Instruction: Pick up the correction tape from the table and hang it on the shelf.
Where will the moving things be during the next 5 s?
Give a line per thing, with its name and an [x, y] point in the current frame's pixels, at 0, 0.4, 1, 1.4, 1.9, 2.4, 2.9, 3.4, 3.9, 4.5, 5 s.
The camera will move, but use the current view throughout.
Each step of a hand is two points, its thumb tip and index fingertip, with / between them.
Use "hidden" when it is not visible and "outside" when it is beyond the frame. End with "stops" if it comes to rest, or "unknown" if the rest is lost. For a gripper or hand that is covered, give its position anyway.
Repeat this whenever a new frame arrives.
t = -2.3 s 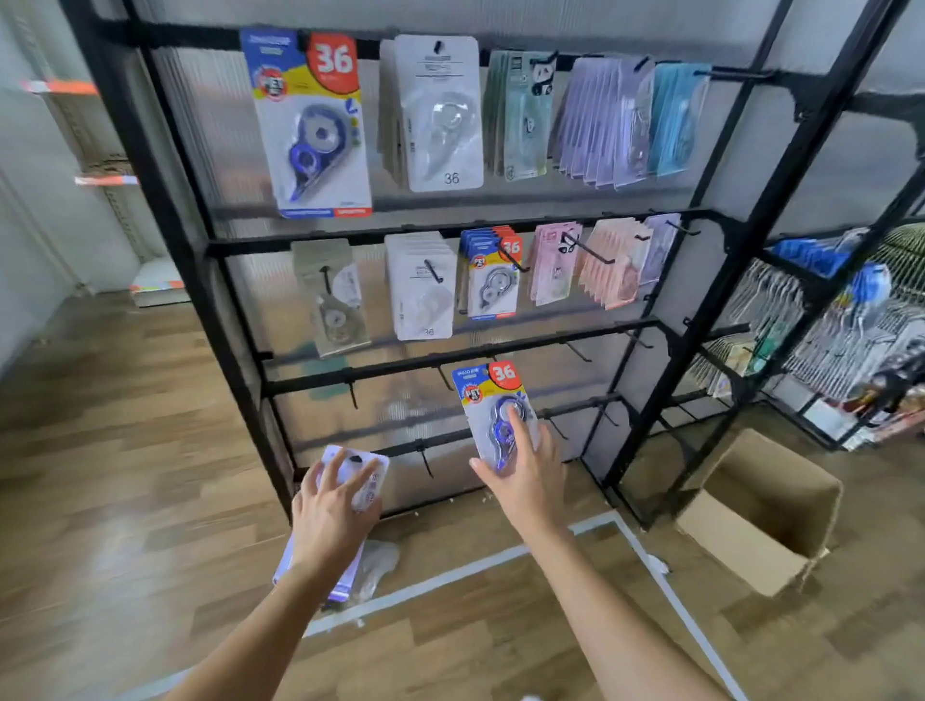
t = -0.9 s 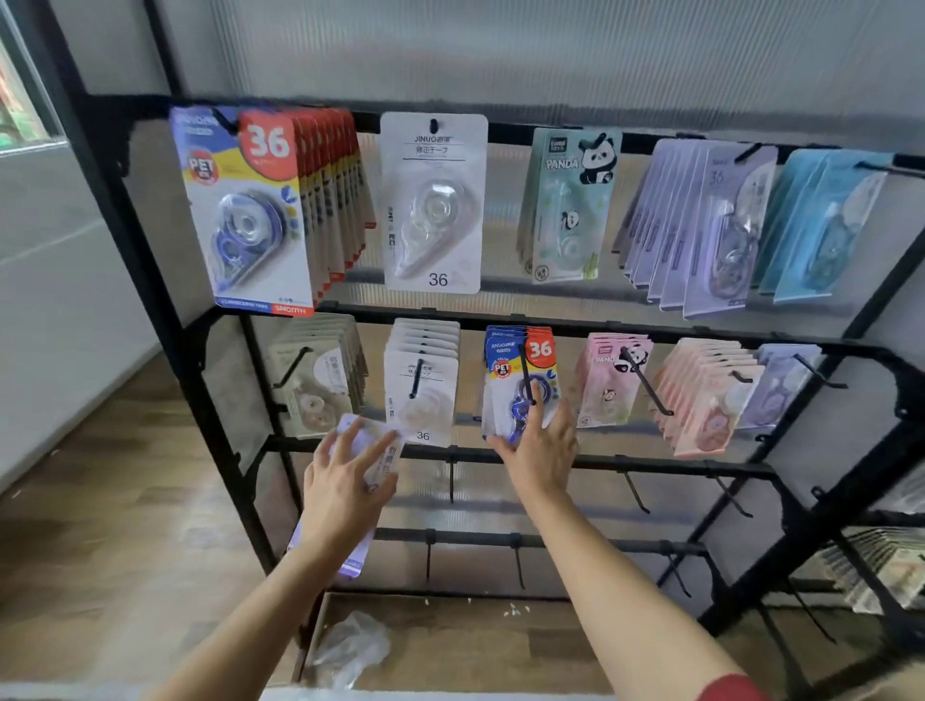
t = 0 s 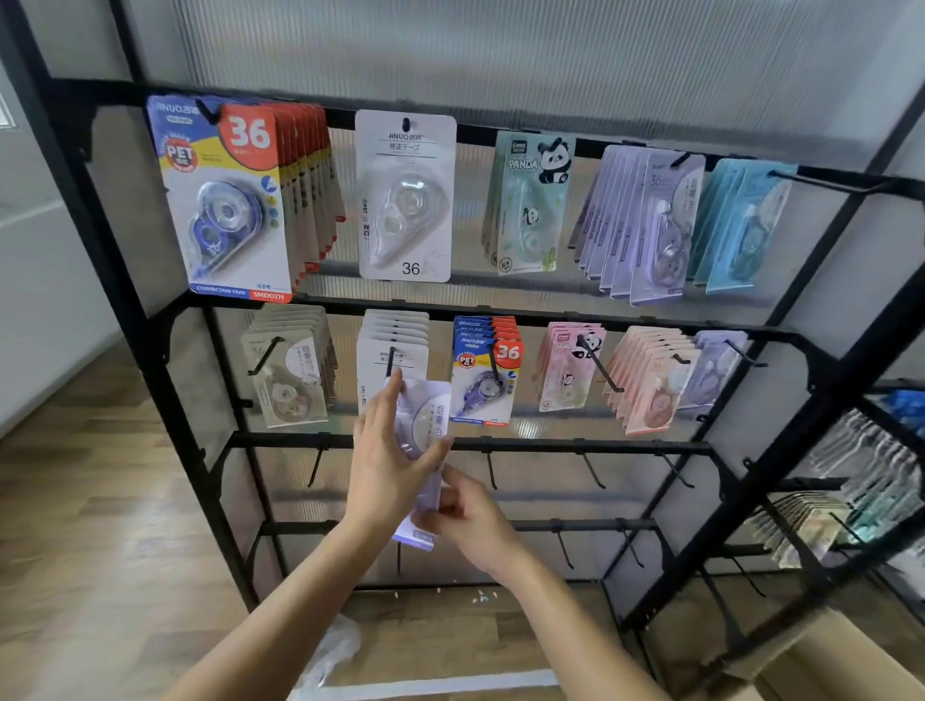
purple correction tape pack: [419, 460] [493, 463] [686, 322] [753, 374] [766, 413] [733, 390] [722, 376] [722, 376] [722, 376] hidden hidden
left hand: [447, 439]/[400, 372] [451, 449]/[437, 390] [544, 369]/[539, 325] [634, 369]/[628, 331] [644, 367]/[635, 332] [639, 372]/[629, 339] [632, 370]/[622, 334] [642, 395]/[644, 344] [504, 657]/[473, 566] unknown
right hand: [412, 518]/[408, 479] [498, 518]/[497, 476] [674, 379]/[690, 342] [745, 422]/[753, 389] [772, 443]/[769, 422] [744, 418]/[744, 414] [720, 413]/[722, 419] [690, 450]/[702, 421] [609, 606]/[616, 521] outside unknown

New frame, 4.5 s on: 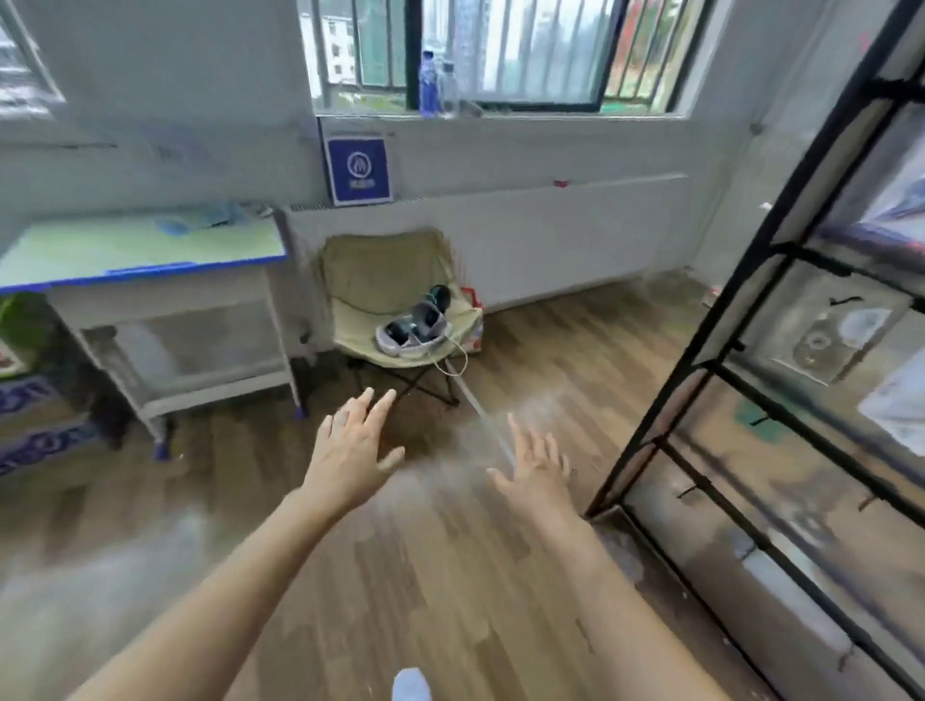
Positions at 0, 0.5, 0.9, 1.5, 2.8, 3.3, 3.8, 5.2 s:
light blue correction tape pack: hidden [165, 222] [165, 222] [165, 222] [168, 235] [151, 230] [133, 239] [403, 387]
light blue correction tape pack: hidden [210, 213] [210, 213] [210, 213] [213, 218] [201, 217] [206, 237] [429, 499]
left hand: [404, 440]/[391, 380] [242, 306]/[218, 268] [181, 254]/[156, 226] [145, 216]/[128, 200] [184, 229]/[160, 218] [163, 227]/[149, 212] [147, 239]/[136, 218] [390, 410]/[421, 362]
right hand: [489, 464]/[512, 409] [335, 319]/[348, 283] [266, 261]/[278, 234] [212, 219]/[224, 200] [194, 222]/[213, 204] [184, 222]/[202, 207] [185, 240]/[211, 232] [419, 468]/[467, 498]

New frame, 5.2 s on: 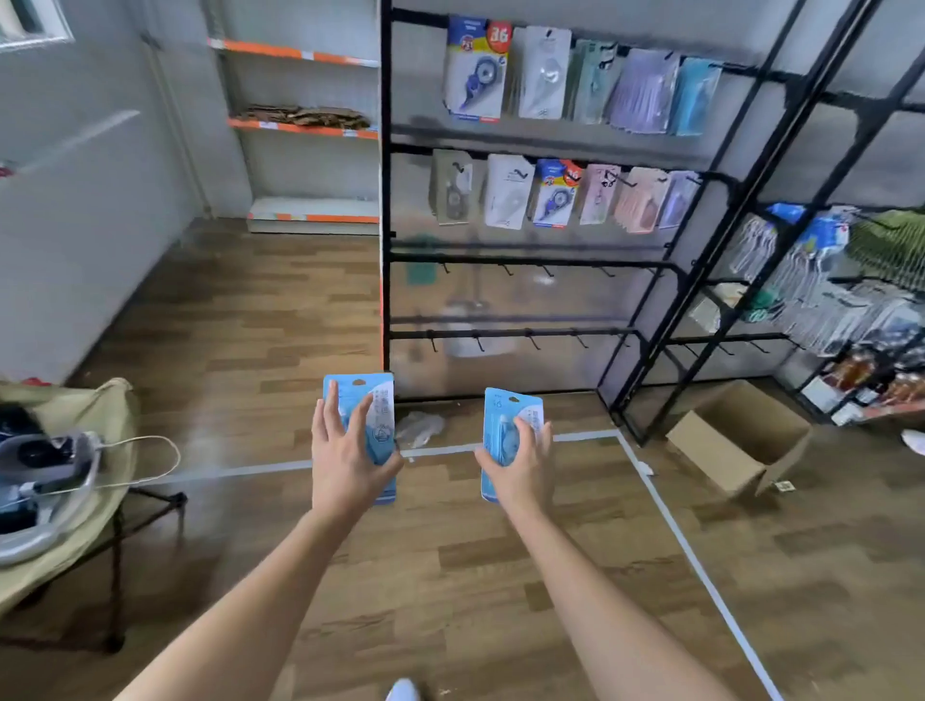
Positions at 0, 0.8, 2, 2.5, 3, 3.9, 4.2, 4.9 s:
light blue correction tape pack: [360, 437] [572, 242] [653, 132] [663, 126] [693, 124] [736, 104] [719, 109] [714, 99]
light blue correction tape pack: [512, 442] [667, 259] [743, 104] [710, 98] [724, 93] [724, 93] [724, 93] hidden
left hand: [396, 452]/[368, 395] [589, 255]/[580, 214] [673, 144]/[664, 114] [683, 134]/[671, 106] [708, 136]/[699, 94] [685, 125]/[675, 96] [680, 127]/[676, 96] [672, 147]/[664, 120]
right hand: [476, 444]/[517, 416] [637, 266]/[669, 251] [714, 116]/[744, 96] [685, 111]/[710, 84] [706, 119]/[707, 105] [747, 101]/[757, 89] [732, 102]/[736, 95] [720, 104]/[734, 87]

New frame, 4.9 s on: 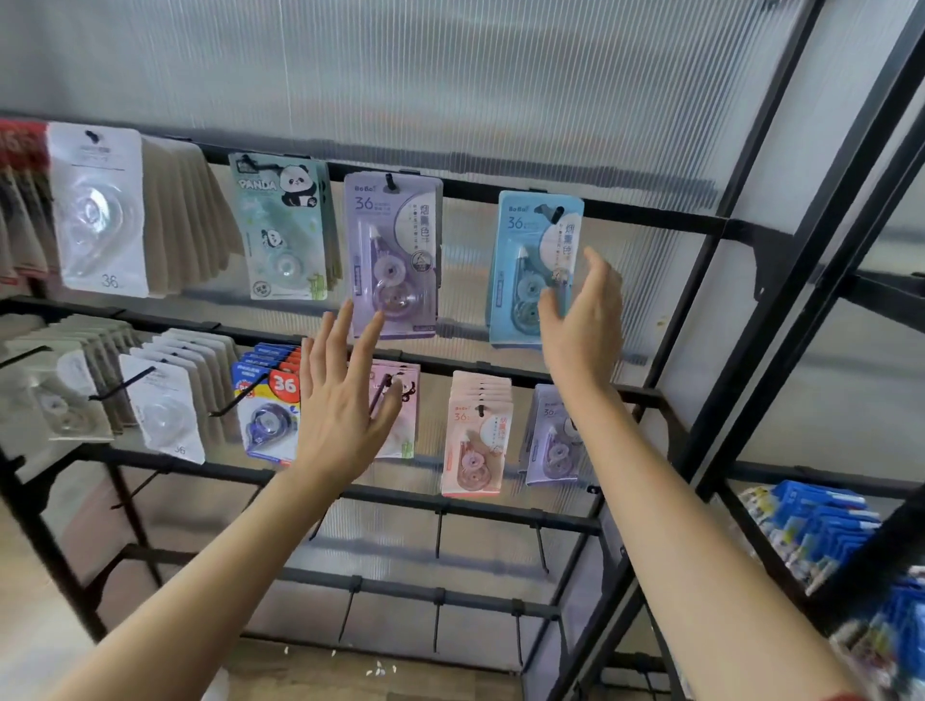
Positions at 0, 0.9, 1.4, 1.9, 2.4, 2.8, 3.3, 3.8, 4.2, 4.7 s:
left hand: [398, 376]/[376, 313] outside unknown
right hand: [548, 284]/[585, 249] outside unknown

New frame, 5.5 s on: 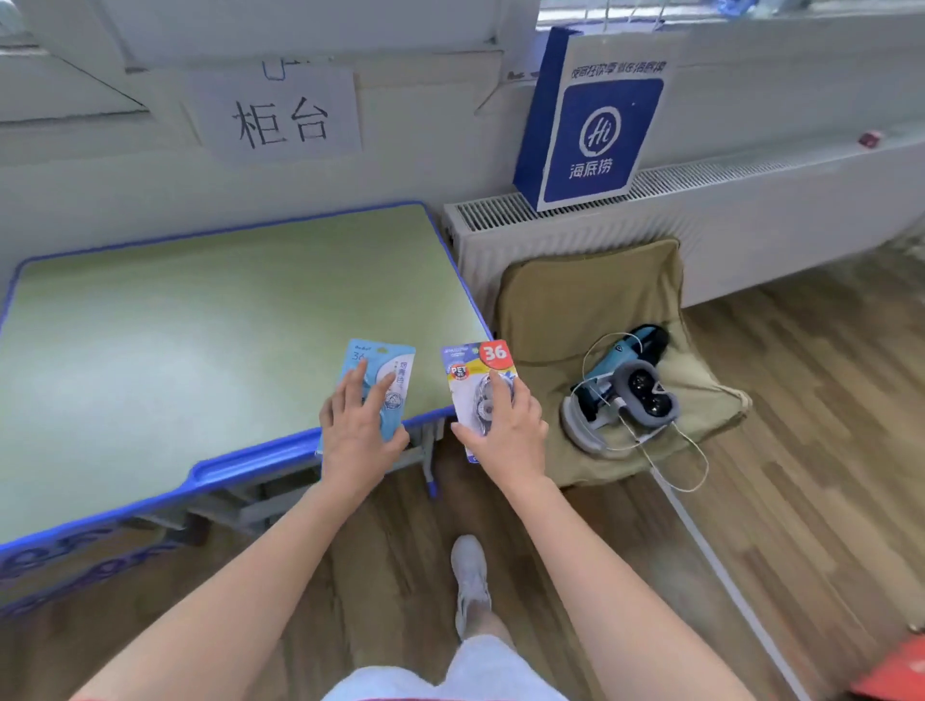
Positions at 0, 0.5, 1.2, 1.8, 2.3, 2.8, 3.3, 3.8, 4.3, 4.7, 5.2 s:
light blue correction tape pack: [367, 397] [497, 572] outside hidden hidden hidden hidden hidden hidden hidden hidden
red and blue correction tape pack: [483, 399] [643, 668] hidden hidden hidden hidden hidden hidden hidden hidden hidden
left hand: [399, 427]/[387, 373] [526, 632]/[535, 553] outside unknown
right hand: [455, 422]/[496, 372] [592, 675]/[676, 634] unknown

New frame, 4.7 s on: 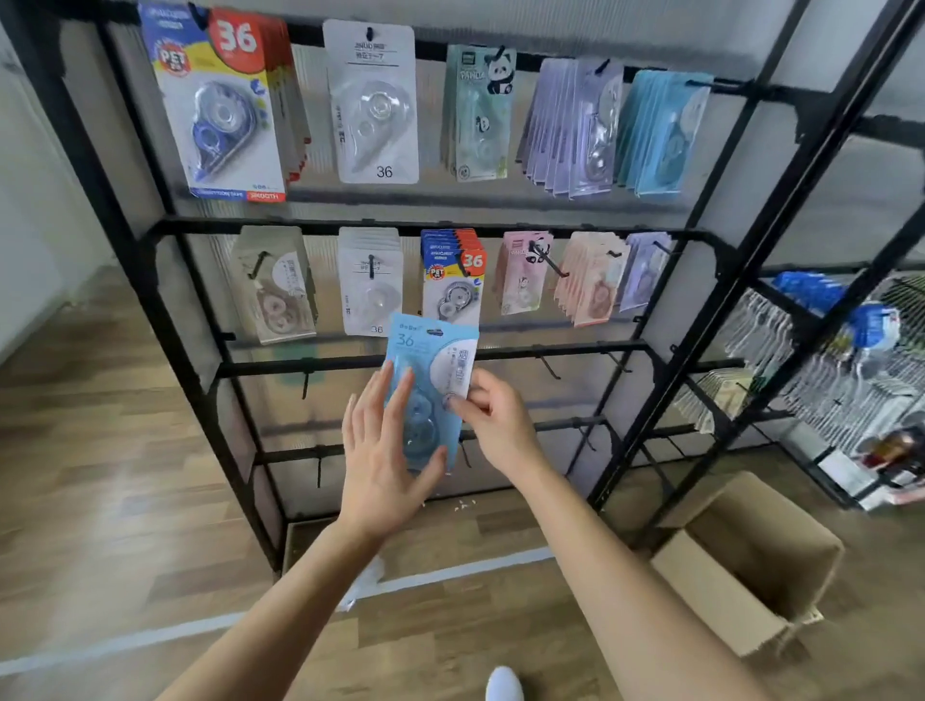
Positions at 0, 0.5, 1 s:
light blue correction tape pack: [425, 393] [609, 329] [724, 171]
left hand: [444, 441]/[407, 368] [528, 375]/[502, 327] [613, 283]/[581, 246]
right hand: [450, 398]/[442, 379] [631, 336]/[628, 324] [749, 177]/[744, 165]

